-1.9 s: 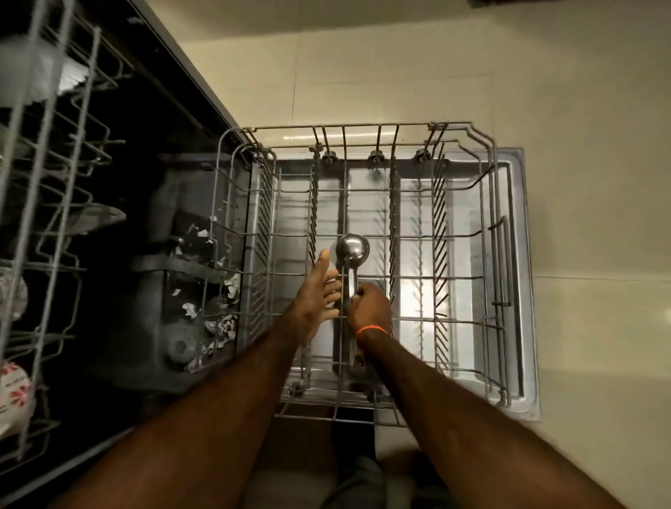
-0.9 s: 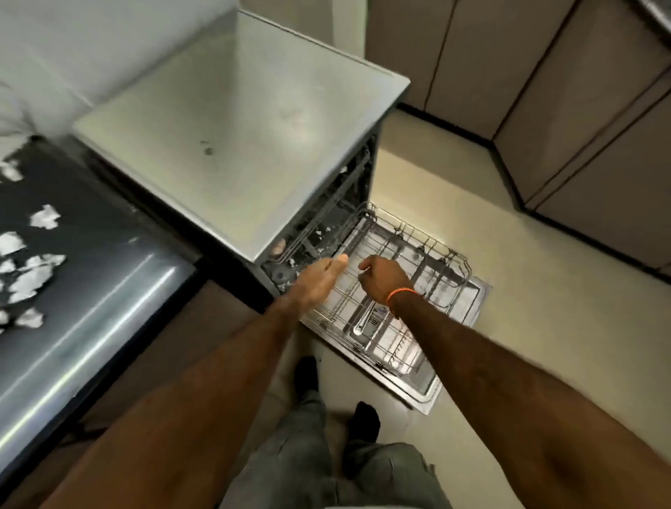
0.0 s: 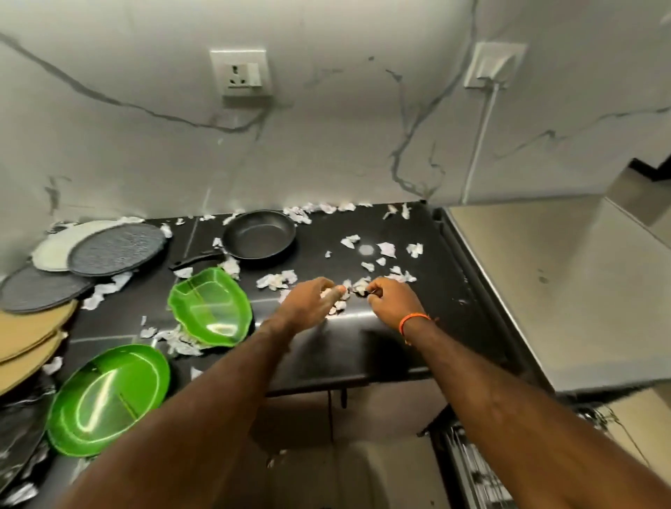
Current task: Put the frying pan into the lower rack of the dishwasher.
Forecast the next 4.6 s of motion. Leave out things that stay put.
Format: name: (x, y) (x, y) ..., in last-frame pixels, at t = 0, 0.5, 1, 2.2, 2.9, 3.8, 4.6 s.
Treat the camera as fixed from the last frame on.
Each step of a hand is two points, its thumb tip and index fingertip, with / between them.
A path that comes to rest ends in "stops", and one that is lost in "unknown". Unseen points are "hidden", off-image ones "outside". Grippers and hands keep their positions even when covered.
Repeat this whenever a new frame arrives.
blue and black frying pan: (257, 236) (257, 236) (258, 230) (590, 313) outside outside outside
left hand: (344, 288)/(333, 292) (260, 245)/(251, 253) (248, 258)/(242, 248) (539, 355)/(525, 355) outside outside outside
right hand: (372, 299)/(367, 296) (301, 255)/(295, 246) (287, 243)/(278, 246) (557, 341)/(570, 342) outside outside outside

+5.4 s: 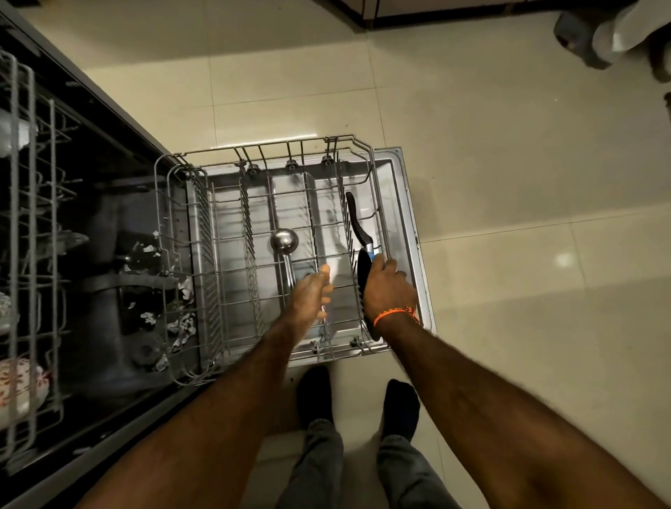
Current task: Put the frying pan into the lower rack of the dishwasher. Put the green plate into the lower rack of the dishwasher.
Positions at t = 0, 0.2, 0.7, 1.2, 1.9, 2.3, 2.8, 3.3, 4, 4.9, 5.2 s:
blue and black frying pan: (367, 279) (364, 271) (369, 278) (371, 288) (374, 306) stops
left hand: (325, 266)/(333, 279) (319, 271)/(325, 284) (318, 273)/(324, 288) (317, 277)/(316, 299) outside unknown
right hand: (377, 283)/(383, 259) (360, 282)/(373, 259) (366, 290)/(381, 269) (346, 284)/(379, 255) outside/(203, 408) unknown

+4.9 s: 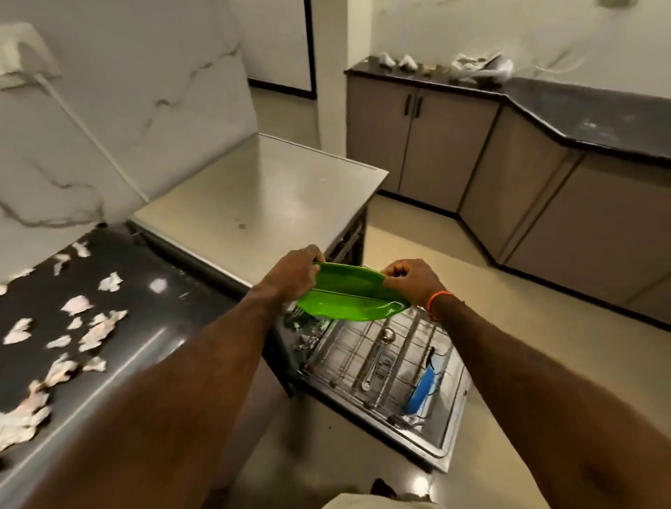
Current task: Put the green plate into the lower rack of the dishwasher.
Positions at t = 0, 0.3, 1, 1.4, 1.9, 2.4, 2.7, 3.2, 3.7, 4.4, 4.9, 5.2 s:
green leaf-shaped plate: (351, 292) (392, 292) (385, 288) (380, 283) (374, 295) (381, 291) stops
left hand: (316, 268)/(320, 264) (364, 266)/(372, 264) (368, 268)/(375, 269) (365, 266)/(371, 264) (360, 280)/(364, 276) (372, 286)/(368, 272) (379, 285)/(374, 274) (293, 319)/(281, 301) outside outside outside outside
right hand: (386, 285)/(382, 284) (425, 294)/(424, 292) (407, 289)/(403, 288) (402, 282)/(399, 281) (396, 293)/(392, 292) (396, 298)/(399, 290) (399, 290)/(399, 279) (316, 305)/(311, 300) (12, 471)/outside outside outside outside

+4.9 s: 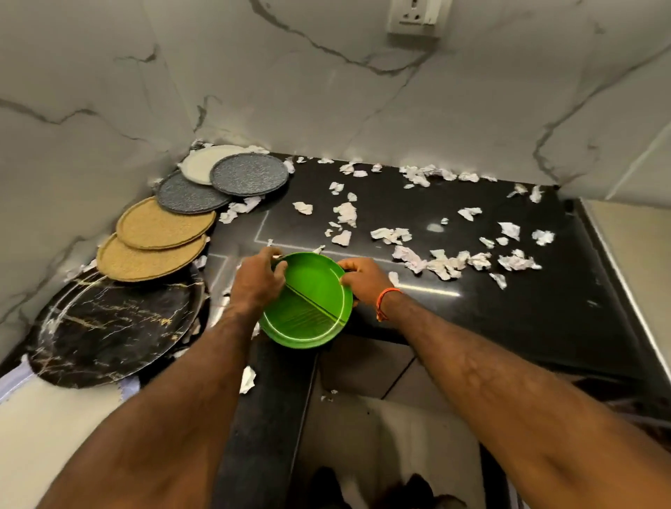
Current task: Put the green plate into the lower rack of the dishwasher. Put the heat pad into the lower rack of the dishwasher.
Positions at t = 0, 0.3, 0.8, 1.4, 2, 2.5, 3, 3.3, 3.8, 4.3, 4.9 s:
round green plate: (305, 300) (433, 306) outside outside outside outside outside outside stops
left hand: (285, 264)/(279, 254) (408, 261)/(408, 259) outside outside outside outside outside outside outside outside (424, 325)/(419, 306)
right hand: (348, 285)/(329, 277) (474, 294)/(463, 289) outside outside outside outside outside outside outside outside (457, 324)/(440, 311)

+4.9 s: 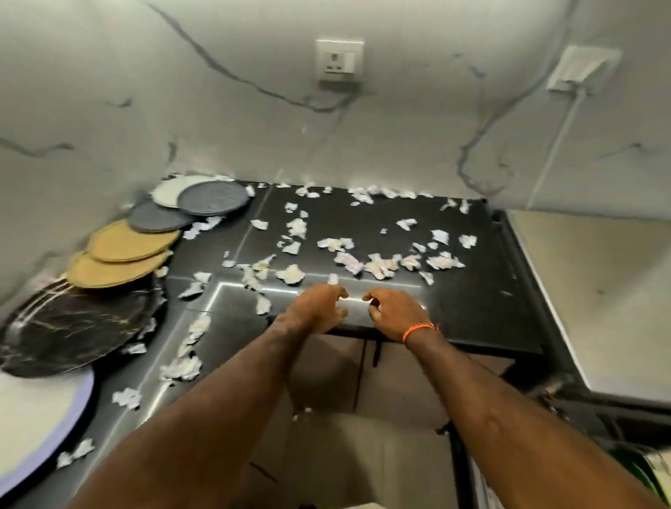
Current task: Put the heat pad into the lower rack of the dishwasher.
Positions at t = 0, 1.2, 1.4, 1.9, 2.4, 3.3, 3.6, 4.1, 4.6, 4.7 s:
gray speckled heat pad: (213, 197) (213, 197) (213, 193) (223, 195) (304, 227) (598, 391) (658, 481) (581, 491) (550, 478) (547, 477)
left hand: (346, 310)/(345, 296) (209, 239)/(197, 228) (210, 228)/(200, 218) (202, 207)/(192, 204) (262, 213)/(266, 202) (580, 340)/(592, 342) (642, 429)/(652, 424) (580, 456)/(573, 460) (537, 458)/(540, 463) (534, 456)/(538, 462)
right hand: (375, 308)/(364, 299) (237, 221)/(233, 221) (222, 205)/(233, 208) (241, 202)/(241, 202) (340, 235)/(341, 231) (655, 455)/(668, 458) (662, 499)/outside outside/(587, 505) outside/(550, 487) (544, 507)/(547, 485)

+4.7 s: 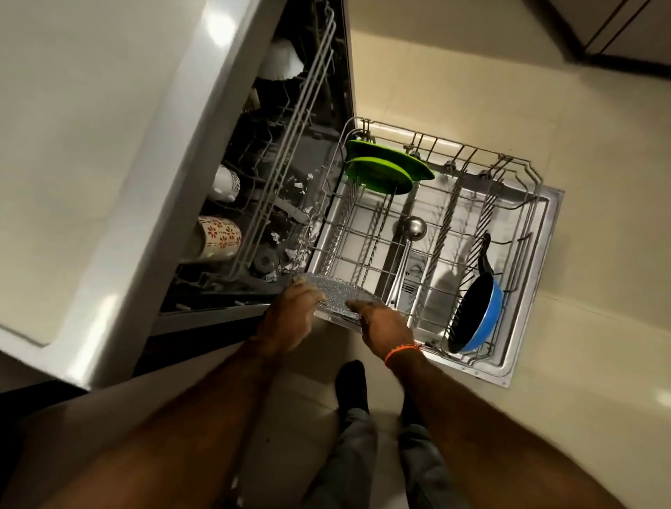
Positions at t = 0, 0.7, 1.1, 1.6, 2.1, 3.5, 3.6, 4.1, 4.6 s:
left hand: (312, 305)/(322, 301) (320, 317)/(314, 277) (313, 387)/(285, 328) outside unknown
right hand: (366, 318)/(347, 298) (368, 329)/(369, 279) (352, 390)/(335, 327) outside unknown

